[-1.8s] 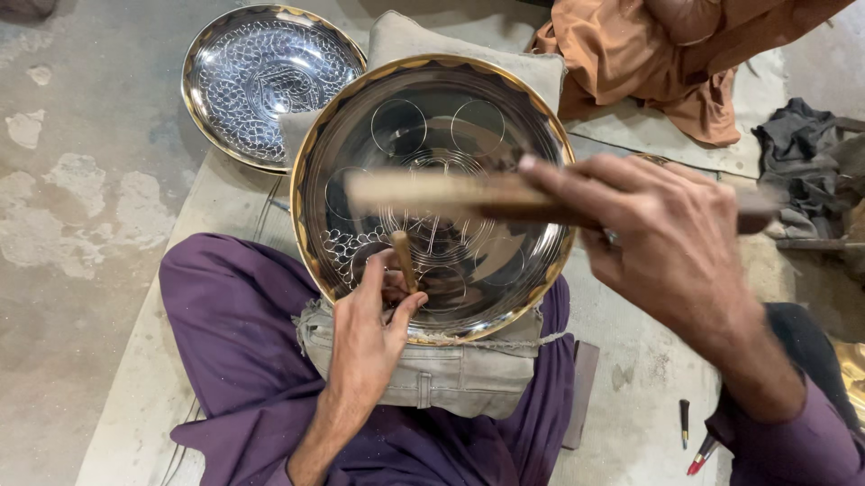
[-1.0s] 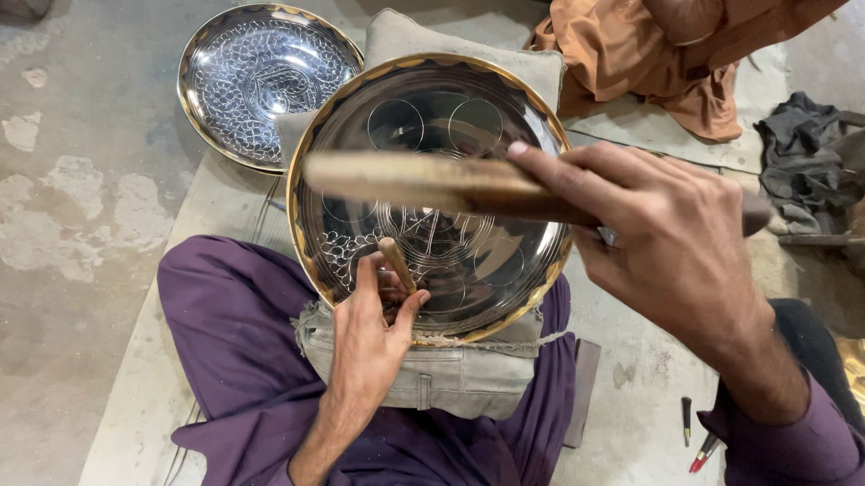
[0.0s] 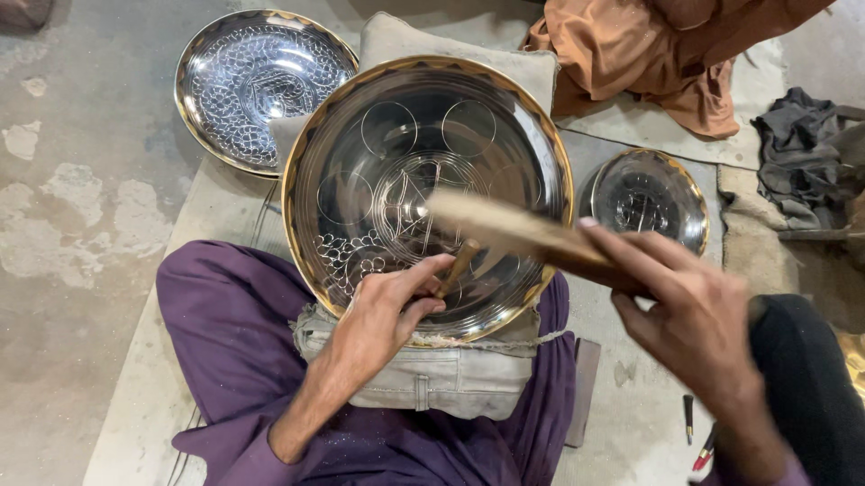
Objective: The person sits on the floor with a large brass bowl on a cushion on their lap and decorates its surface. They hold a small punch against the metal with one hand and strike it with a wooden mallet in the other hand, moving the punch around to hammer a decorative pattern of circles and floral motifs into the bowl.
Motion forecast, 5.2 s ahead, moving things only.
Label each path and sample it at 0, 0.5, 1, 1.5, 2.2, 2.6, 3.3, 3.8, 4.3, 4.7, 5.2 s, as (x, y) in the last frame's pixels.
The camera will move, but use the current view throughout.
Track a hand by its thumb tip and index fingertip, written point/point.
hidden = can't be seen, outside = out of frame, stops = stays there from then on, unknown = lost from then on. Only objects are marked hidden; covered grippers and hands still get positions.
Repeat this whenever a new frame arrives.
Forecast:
long wooden mallet: (568, 250) (621, 355) (578, 304) (521, 184) (592, 230) (590, 326) (566, 269) (549, 220) (547, 232) (599, 261) (567, 274)
small punch tool: (457, 269) (481, 305) (411, 262) (405, 264) (459, 274) (478, 303) (435, 263) (430, 265) (438, 271) (455, 281) (427, 262)
left hand: (440, 303)/(451, 255) (439, 324)/(480, 290) (425, 301)/(406, 252) (425, 301)/(401, 254) (442, 311)/(458, 265) (445, 326)/(478, 285) (430, 304)/(432, 252) (428, 304)/(424, 254) (432, 308)/(436, 257) (432, 314)/(448, 266) (432, 303)/(423, 246)
right hand: (614, 281)/(595, 228) (590, 359)/(632, 328) (594, 353)/(608, 299) (583, 240)/(559, 177) (595, 302)/(614, 240) (591, 354)/(609, 318) (603, 322)/(608, 267) (602, 280)/(583, 222) (606, 281)/(586, 220) (597, 327)/(617, 266) (605, 331)/(602, 265)

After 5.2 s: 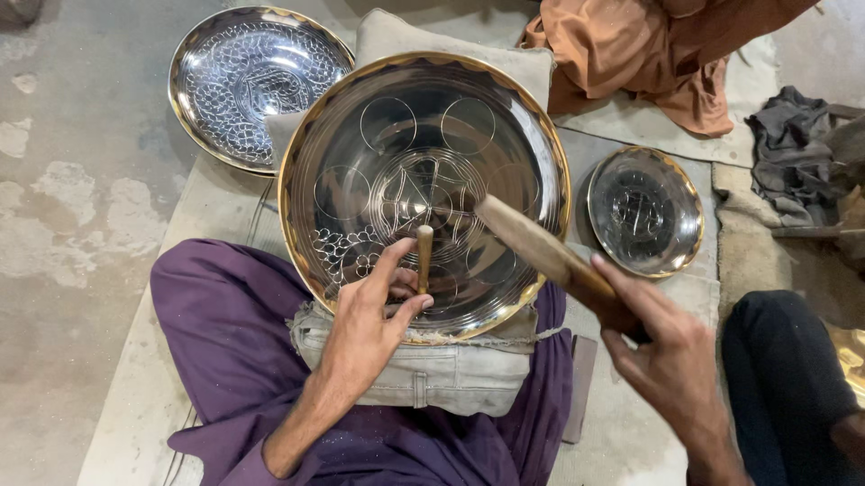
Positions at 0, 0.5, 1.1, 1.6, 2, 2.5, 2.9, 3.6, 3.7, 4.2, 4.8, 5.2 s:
long wooden mallet: (565, 270) (548, 202) (533, 200) (548, 193) (564, 205) (548, 206) (533, 190) (563, 210) (538, 175) (612, 300) (581, 272) (544, 197)
small punch tool: (424, 259) (427, 261) (400, 269) (393, 268) (399, 276) (399, 273) (402, 265) (426, 257) (435, 258) (477, 289) (409, 260) (403, 264)
left hand: (430, 300)/(419, 243) (427, 301)/(420, 250) (425, 305)/(399, 265) (422, 295)/(388, 257) (422, 295)/(393, 270) (423, 294)/(391, 265) (425, 294)/(396, 254) (435, 297)/(421, 252) (438, 298)/(432, 248) (446, 320)/(471, 273) (428, 297)/(403, 243) (426, 296)/(392, 250)
right hand: (603, 327)/(599, 261) (599, 255)/(581, 201) (556, 211)/(508, 172) (579, 219)/(518, 156) (554, 200)/(503, 184) (551, 192)/(485, 183) (556, 193)/(504, 153) (587, 229)/(552, 183) (589, 250)/(578, 172) (590, 335)/(608, 307) (603, 320)/(615, 265) (587, 217)/(572, 174)

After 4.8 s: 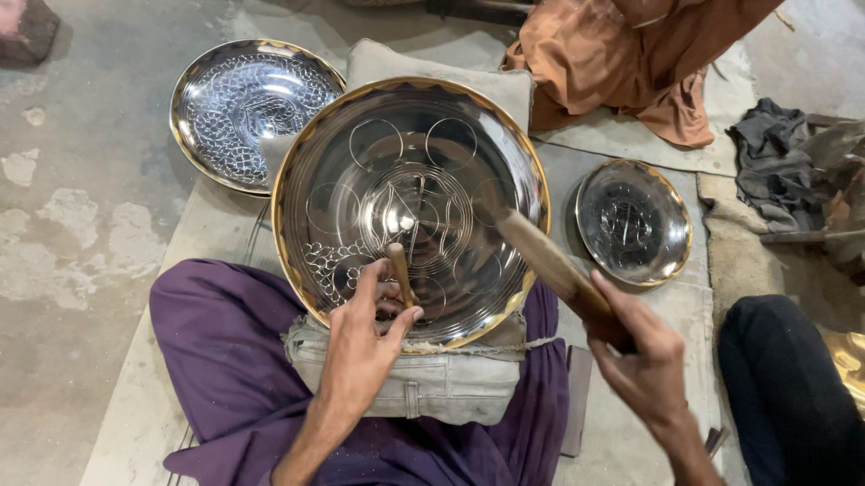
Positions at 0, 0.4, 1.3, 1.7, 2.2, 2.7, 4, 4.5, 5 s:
long wooden mallet: (568, 283) (526, 212) (528, 216) (524, 213) (548, 215) (554, 248) (603, 371) (623, 394) (628, 395)
small punch tool: (401, 275) (395, 279) (391, 292) (390, 293) (414, 279) (455, 287) (415, 439) (375, 404) (300, 284)
left hand: (421, 311)/(395, 260) (418, 310)/(385, 266) (419, 315)/(382, 281) (423, 316)/(378, 280) (432, 315)/(411, 267) (445, 326)/(452, 274) (405, 451)/(404, 437) (357, 431)/(372, 414) (315, 280)/(303, 290)
right hand: (592, 329)/(599, 275) (569, 229)/(550, 190) (539, 225)/(487, 190) (529, 216)/(478, 191) (565, 223)/(522, 186) (597, 292)/(589, 236) (527, 374)/(545, 370) (535, 378)/(552, 380) (532, 377)/(550, 379)

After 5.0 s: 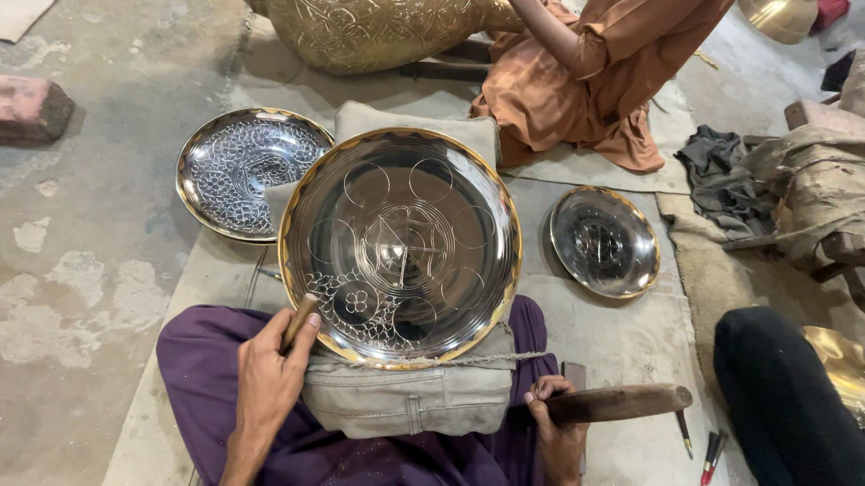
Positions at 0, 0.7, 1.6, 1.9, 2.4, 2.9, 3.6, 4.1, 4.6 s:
long wooden mallet: (616, 404) (606, 395) (568, 297) (545, 268) (533, 279) (488, 265) (432, 218) (467, 217) (580, 301)
small punch tool: (299, 321) (353, 272) (434, 280) (448, 288) (455, 296) (418, 282) (391, 277) (415, 275) (413, 243)
left hand: (313, 316)/(302, 328) (363, 288)/(355, 265) (422, 304)/(436, 265) (428, 314)/(453, 274) (430, 319)/(457, 283) (418, 306)/(428, 268) (410, 300)/(389, 265) (416, 305)/(415, 264) (411, 280)/(417, 230)
right hand: (526, 397)/(542, 397) (521, 395)/(536, 393) (531, 360)/(544, 340) (526, 343)/(542, 313) (544, 330)/(560, 282) (552, 305)/(534, 254) (512, 252)/(477, 188) (530, 276)/(511, 207) (542, 358)/(569, 318)

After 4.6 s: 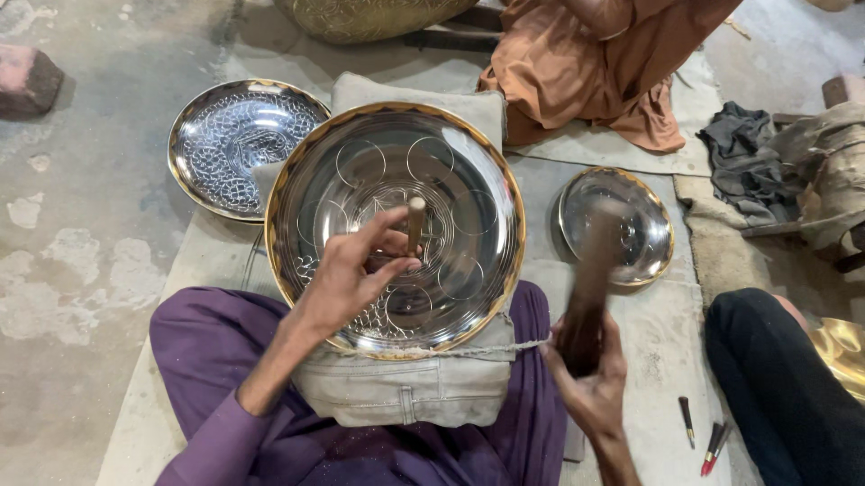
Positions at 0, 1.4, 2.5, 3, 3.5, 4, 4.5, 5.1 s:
long wooden mallet: (591, 290) (566, 287) (497, 240) (469, 197) (400, 201) (371, 190) (401, 193) (429, 221)
small punch tool: (415, 227) (466, 291) (448, 260) (406, 247) (380, 261) (383, 267) (375, 266) (376, 271)
left hand: (413, 265)/(420, 214) (435, 304)/(468, 274) (431, 289)/(447, 245) (409, 280)/(400, 237) (405, 282)/(375, 257) (407, 284)/(378, 260) stops
right hand: (548, 348)/(578, 308) (534, 343)/(550, 331) (549, 310)/(552, 276) (546, 267)/(514, 200) (495, 226)/(445, 178) (471, 225)/(443, 174) (497, 229)/(466, 165) (467, 217)/(414, 192)

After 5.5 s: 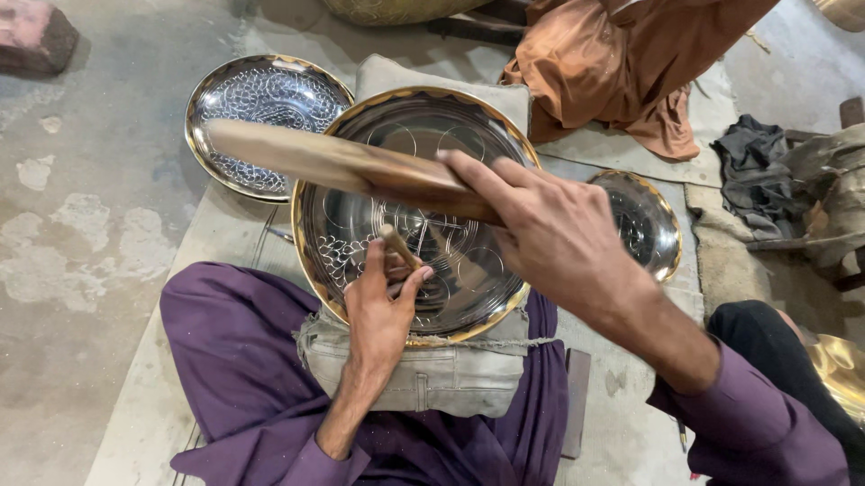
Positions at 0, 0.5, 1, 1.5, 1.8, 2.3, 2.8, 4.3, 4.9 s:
long wooden mallet: (385, 171) (425, 159) (476, 164) (538, 213) (514, 251) (546, 239) (546, 222) (404, 196) (438, 213)
small punch tool: (403, 250) (417, 242) (439, 248) (462, 262) (467, 267) (439, 258) (450, 263) (388, 265) (394, 262)
left hand: (426, 269)/(401, 243) (431, 273)/(414, 236) (431, 280)/(434, 238) (445, 289)/(462, 244) (443, 294)/(466, 250) (430, 289)/(439, 242) (430, 292)/(448, 245) (413, 287)/(386, 263) (421, 287)/(392, 262)
right hand: (499, 215)/(460, 147) (529, 223)/(508, 155) (556, 251)/(548, 193) (565, 293)/(564, 246) (572, 306)/(574, 268) (567, 302)/(583, 259) (564, 301)/(584, 237) (490, 222)/(459, 160) (529, 235)/(475, 180)

